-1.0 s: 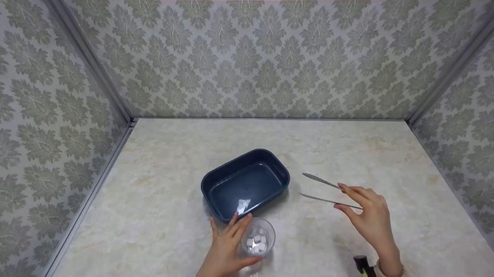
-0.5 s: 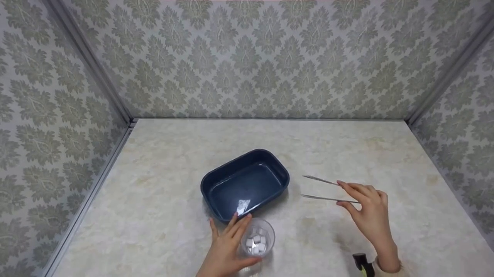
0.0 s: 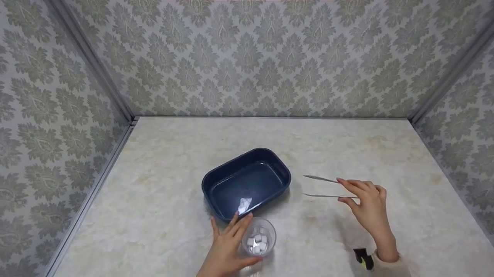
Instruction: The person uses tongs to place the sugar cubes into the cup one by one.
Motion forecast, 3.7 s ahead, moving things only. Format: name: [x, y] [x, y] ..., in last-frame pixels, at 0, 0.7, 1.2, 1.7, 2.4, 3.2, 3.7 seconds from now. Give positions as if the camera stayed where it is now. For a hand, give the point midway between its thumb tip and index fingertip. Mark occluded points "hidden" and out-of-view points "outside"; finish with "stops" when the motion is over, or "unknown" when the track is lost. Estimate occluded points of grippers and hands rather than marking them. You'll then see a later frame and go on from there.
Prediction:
metal tongs: [331, 189] [323, 185] [319, 186] [315, 188] stops
right hand: [333, 188] [324, 183] [319, 184] [315, 187] stops

